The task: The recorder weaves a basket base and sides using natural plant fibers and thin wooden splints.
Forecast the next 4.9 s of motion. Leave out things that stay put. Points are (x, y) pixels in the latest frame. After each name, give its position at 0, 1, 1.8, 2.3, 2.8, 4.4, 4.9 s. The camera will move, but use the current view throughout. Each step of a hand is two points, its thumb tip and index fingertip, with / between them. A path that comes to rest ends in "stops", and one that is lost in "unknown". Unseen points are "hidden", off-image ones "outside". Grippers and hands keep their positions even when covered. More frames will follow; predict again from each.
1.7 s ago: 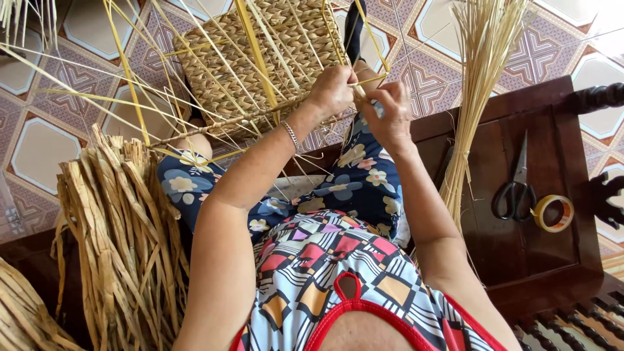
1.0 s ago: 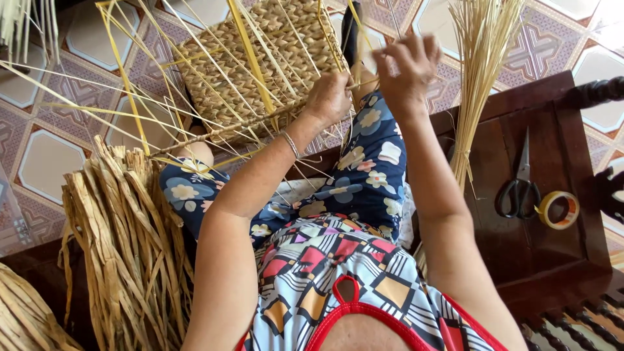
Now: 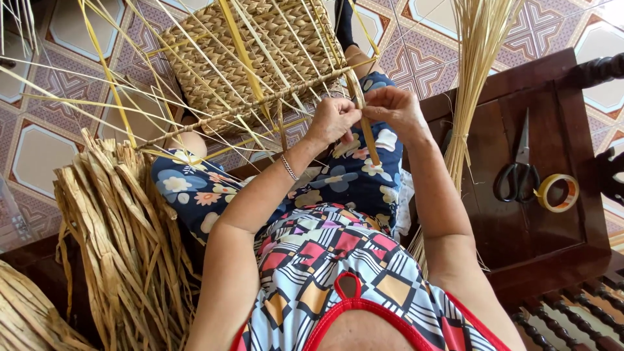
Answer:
woven basket with yellow frame and splints: (249, 60) (251, 56) (257, 57) (260, 50) (253, 50) stops
tied bundle of thin pale splints: (466, 102) (466, 102) (472, 97) (462, 105) (448, 109) (480, 64) (465, 94)
short flat tan fiber strip: (365, 117) (365, 81) (391, 99) (400, 103) (390, 110) (390, 110) (372, 102)
thin pale splint: hidden hidden hidden hidden (416, 63) hidden (365, 41)
left hand: (360, 113)/(358, 118) (345, 112)/(342, 113) (339, 71)/(346, 64) (370, 69)/(372, 67) (421, 61)/(419, 61) unknown
right hand: (367, 109)/(367, 99) (393, 76)/(397, 72) (436, 92)/(450, 89) (450, 108)/(450, 110) (440, 126)/(437, 122) (463, 79)/(473, 61) (386, 81)/(383, 78)

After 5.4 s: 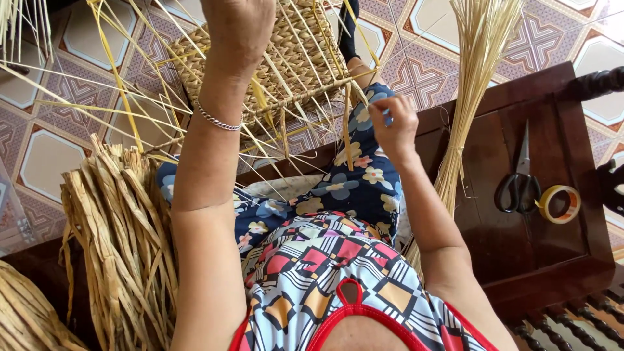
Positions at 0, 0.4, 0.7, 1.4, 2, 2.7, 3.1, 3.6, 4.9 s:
short flat tan fiber strip: (363, 99) (354, 101) (363, 97) (373, 112) (355, 89) (342, 104) (369, 95) (369, 94) (361, 105)
thin pale splint: (327, 59) (344, 71) (349, 51) (333, 31) (346, 32) (334, 32) (338, 32) (339, 36) hidden
right hand: (372, 105)/(376, 105) (354, 122)/(355, 120) (376, 109)/(375, 107) (359, 39)/(367, 35) (356, 94)/(359, 93) (345, 98)/(339, 101) (372, 91)/(366, 95) (362, 91)/(360, 96) (366, 94)/(372, 85)

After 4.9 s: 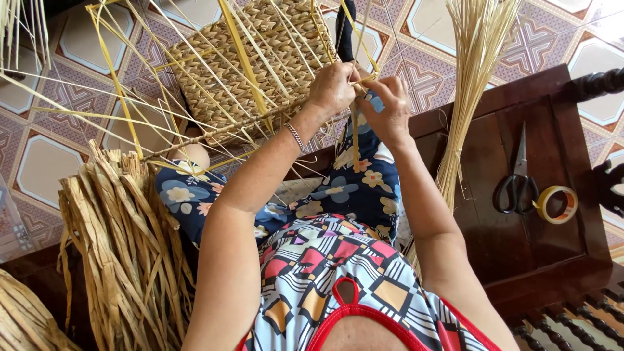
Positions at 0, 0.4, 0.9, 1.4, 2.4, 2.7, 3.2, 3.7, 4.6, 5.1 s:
woven basket with yellow frame and splints: (251, 66) (253, 66) (260, 70) (267, 71) (266, 63) (266, 63) (266, 63) (266, 63) (266, 63) (255, 65)
tied bundle of thin pale splints: (463, 105) (463, 105) (463, 105) (463, 105) (456, 120) (448, 116) (483, 104) (492, 115) stops
short flat tan fiber strip: (357, 107) (357, 108) (358, 111) (363, 106) (354, 118) (354, 118) (354, 118) (354, 118) (354, 118) (367, 83)
thin pale splint: hidden hidden hidden hidden hidden (421, 39) outside (365, 50) (360, 51) (353, 25)
left hand: (355, 85)/(356, 82) (359, 82)/(359, 64) (357, 85)/(360, 91) (345, 84)/(343, 68) (430, 61)/(430, 60) (402, 33)/(405, 40) outside outside outside (362, 58)/(362, 54)
right hand: (362, 96)/(368, 87) (369, 63)/(383, 60) (371, 86)/(374, 86) (405, 97)/(409, 101) (445, 141)/(443, 136) (436, 134)/(440, 130) (470, 116)/(480, 122) (406, 110)/(399, 98) (358, 98)/(363, 95) (383, 82)/(383, 78)

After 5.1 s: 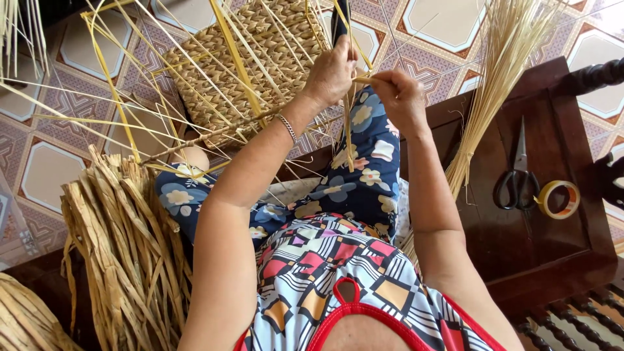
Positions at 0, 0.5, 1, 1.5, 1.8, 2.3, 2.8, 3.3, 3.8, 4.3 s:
woven basket with yellow frame and splints: (247, 68) (244, 67) (245, 65) (246, 64) (246, 67) (244, 67) (244, 69) (246, 67) (247, 63) (260, 69)
short flat tan fiber strip: (359, 83) (368, 50) (354, 99) (353, 104) (367, 119) (364, 122) (363, 127) (364, 124) (366, 128) (371, 133)
left hand: (355, 58)/(354, 54) (357, 67)/(357, 64) (356, 75)/(354, 78) (358, 70)/(358, 66) (355, 71)/(359, 59) (357, 80)/(354, 64) (354, 82)/(358, 82) (358, 76)/(354, 63) (360, 78)/(361, 81) (357, 79)/(358, 67)
right hand: (375, 81)/(376, 77) (372, 53)/(386, 40) (358, 92)/(362, 92) (357, 96)/(359, 96) (373, 89)/(375, 91) (364, 50)/(367, 44) (381, 77)/(382, 74) (369, 64)/(374, 58) (373, 69)/(368, 63) (414, 95)/(413, 91)

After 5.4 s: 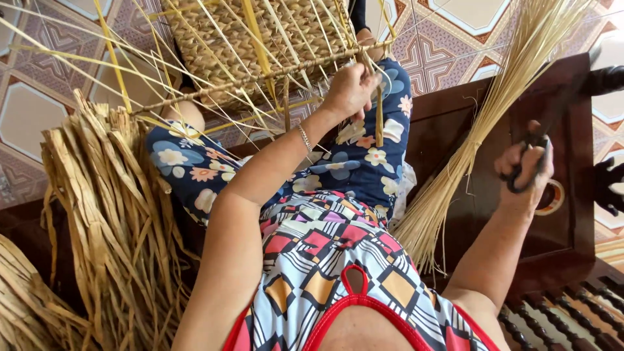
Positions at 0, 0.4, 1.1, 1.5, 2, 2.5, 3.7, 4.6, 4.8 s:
black-handled scissors: (539, 137) (427, 132) (413, 111) (411, 126) (338, 129) (329, 127) (477, 131) (427, 149) (427, 149)
short flat tan fiber strip: (378, 107) (364, 75) hidden hidden hidden hidden hidden hidden hidden
left hand: (379, 77)/(373, 88) (363, 83)/(357, 87) (361, 88)/(356, 88) (318, 111)/(319, 106) (290, 103)/(289, 110) (293, 111)/(288, 123) (318, 99)/(322, 93) (90, 96)/(70, 90) (111, 79)/(137, 78)
right hand: (534, 146)/(539, 133) (449, 141)/(421, 134) (403, 114)/(409, 119) (416, 145)/(411, 128) (358, 137)/(349, 128) (342, 136)/(342, 135) (473, 129)/(470, 128) (447, 122)/(461, 115) (424, 33)/(420, 23)

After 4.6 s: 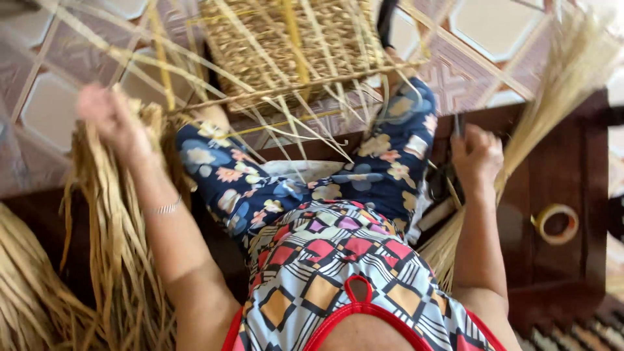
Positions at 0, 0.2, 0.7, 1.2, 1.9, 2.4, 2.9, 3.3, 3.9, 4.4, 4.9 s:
woven basket with yellow frame and splints: (291, 41) (291, 41) (278, 36) (286, 43) (280, 35) (288, 42) (295, 37) (260, 45) (213, 70) (213, 70) (203, 56)
long dried water hyacinth stalk: hidden hidden hidden hidden hidden hidden hidden (156, 165) (174, 104) (222, 79) (206, 106)
left hand: (116, 93)/(96, 85) (138, 78)/(161, 80) (137, 64)/(157, 60) (164, 74)/(181, 71) (182, 71)/(177, 59) (217, 53)/(214, 54) (232, 24)/(209, 7) (164, 159)/(151, 157) (172, 97)/(177, 93) (192, 74)/(190, 73) (209, 58)/(200, 53)
right hand: (452, 143)/(466, 137) (437, 59)/(433, 49) (410, 32)/(422, 7) (396, 33)/(403, 18) (365, 85)/(359, 87) (370, 87)/(365, 87) (385, 90)/(379, 83) (366, 75)/(373, 64) (184, 155)/(181, 139) (228, 71)/(240, 76) (213, 98)/(233, 106)

